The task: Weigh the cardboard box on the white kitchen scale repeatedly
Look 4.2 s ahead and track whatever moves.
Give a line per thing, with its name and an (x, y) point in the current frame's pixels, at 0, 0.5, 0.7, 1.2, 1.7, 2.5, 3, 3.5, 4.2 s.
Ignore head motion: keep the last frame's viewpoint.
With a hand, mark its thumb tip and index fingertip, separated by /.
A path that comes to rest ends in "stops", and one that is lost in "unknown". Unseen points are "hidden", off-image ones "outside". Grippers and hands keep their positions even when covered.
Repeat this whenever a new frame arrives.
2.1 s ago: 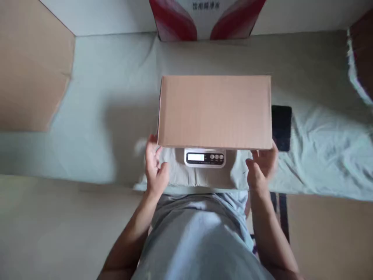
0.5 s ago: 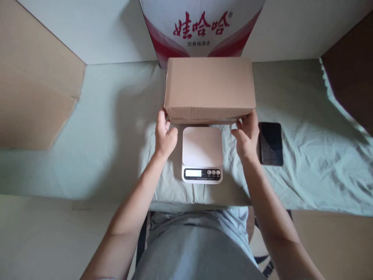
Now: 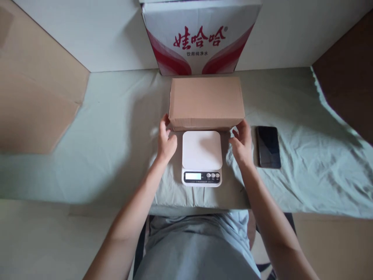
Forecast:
small brown cardboard box: (207, 102) (207, 103) (206, 102) (212, 117) (209, 137) (209, 135) (222, 99) (208, 98) (205, 102)
left hand: (175, 136)/(169, 116) (171, 138)/(165, 118) (177, 133)/(172, 112) (170, 165)/(165, 138) (171, 176)/(163, 152) (165, 172)/(158, 149) (178, 159)/(168, 131) (182, 129)/(172, 113) (176, 143)/(169, 124)
right hand: (230, 141)/(238, 118) (232, 140)/(238, 120) (229, 134)/(235, 111) (243, 167)/(259, 139) (235, 180)/(252, 155) (240, 175)/(251, 154) (246, 166)/(272, 132) (228, 134)/(240, 110) (227, 141)/(239, 121)

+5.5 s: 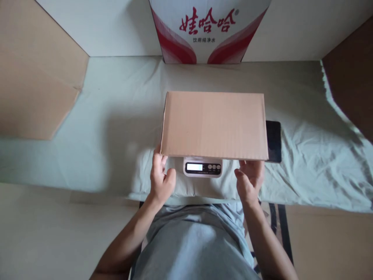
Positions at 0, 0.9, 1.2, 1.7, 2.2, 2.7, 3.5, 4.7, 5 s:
small brown cardboard box: (214, 125) (215, 128) (214, 128) (221, 80) (210, 93) (210, 93) (214, 105) (213, 126) (213, 126)
left hand: (173, 168)/(169, 144) (170, 168)/(163, 144) (174, 166)/(164, 140) (183, 119)/(174, 92) (180, 120)/(173, 103) (175, 125)/(169, 108) (174, 153)/(166, 127) (164, 162)/(157, 137) (164, 164)/(160, 139)
right hand: (236, 169)/(249, 151) (238, 168)/(250, 151) (239, 169)/(253, 146) (240, 124)/(250, 105) (228, 126)/(234, 112) (234, 127)/(246, 109) (240, 156)/(250, 136) (242, 166)/(254, 147) (238, 166)/(252, 145)

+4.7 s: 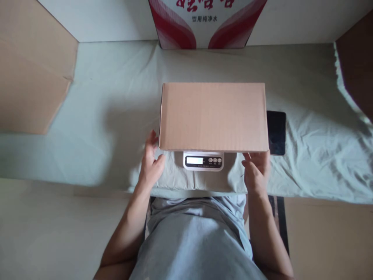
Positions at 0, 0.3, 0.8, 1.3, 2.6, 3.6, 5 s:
small brown cardboard box: (214, 117) (214, 117) (231, 82) (214, 70) (219, 97) (213, 116) (210, 79)
left hand: (162, 155)/(154, 130) (163, 157)/(158, 132) (180, 150)/(168, 113) (180, 110)/(172, 85) (171, 150)/(161, 119) (168, 161)/(157, 137) (181, 117)/(172, 95)
right hand: (245, 159)/(258, 139) (241, 159)/(255, 137) (245, 154)/(270, 123) (230, 114)/(239, 92) (241, 151)/(262, 125) (237, 161)/(251, 140) (231, 121)/(237, 102)

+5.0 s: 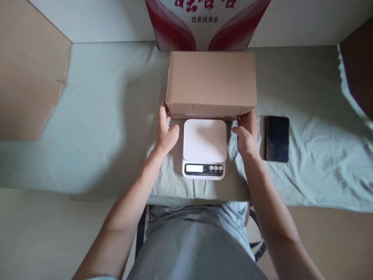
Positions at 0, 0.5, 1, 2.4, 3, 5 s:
small brown cardboard box: (212, 84) (211, 85) (231, 53) (215, 121) (230, 100) (214, 78)
left hand: (180, 123)/(171, 101) (172, 123)/(161, 105) (180, 120)/(167, 83) (166, 163)/(155, 144) (179, 160)/(164, 134) (176, 115)/(169, 89)
right hand: (233, 128)/(239, 108) (237, 124)/(246, 107) (254, 123)/(269, 100) (239, 168)/(246, 159) (253, 171)/(273, 143) unknown

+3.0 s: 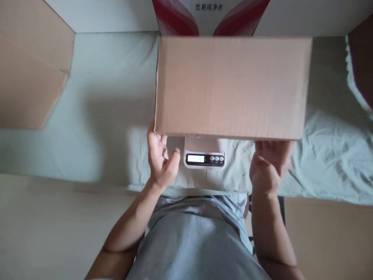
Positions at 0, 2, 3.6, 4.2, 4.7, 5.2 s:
small brown cardboard box: (232, 88) (217, 69) (218, 110) (219, 110) (236, 68) (215, 69)
left hand: (180, 147)/(167, 119) (178, 106)/(171, 78) (166, 149)/(153, 125) (170, 153)/(162, 131) (183, 110)/(164, 73) (181, 105)/(172, 83)

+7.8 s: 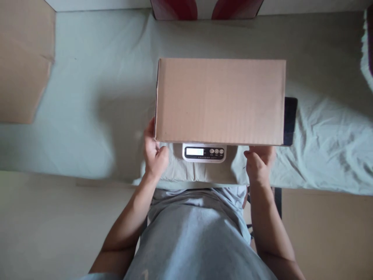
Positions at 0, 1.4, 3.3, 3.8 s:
small brown cardboard box: (220, 101) (214, 54) (222, 103) (222, 103)
left hand: (169, 144)/(156, 119) (181, 97)/(166, 72) unknown

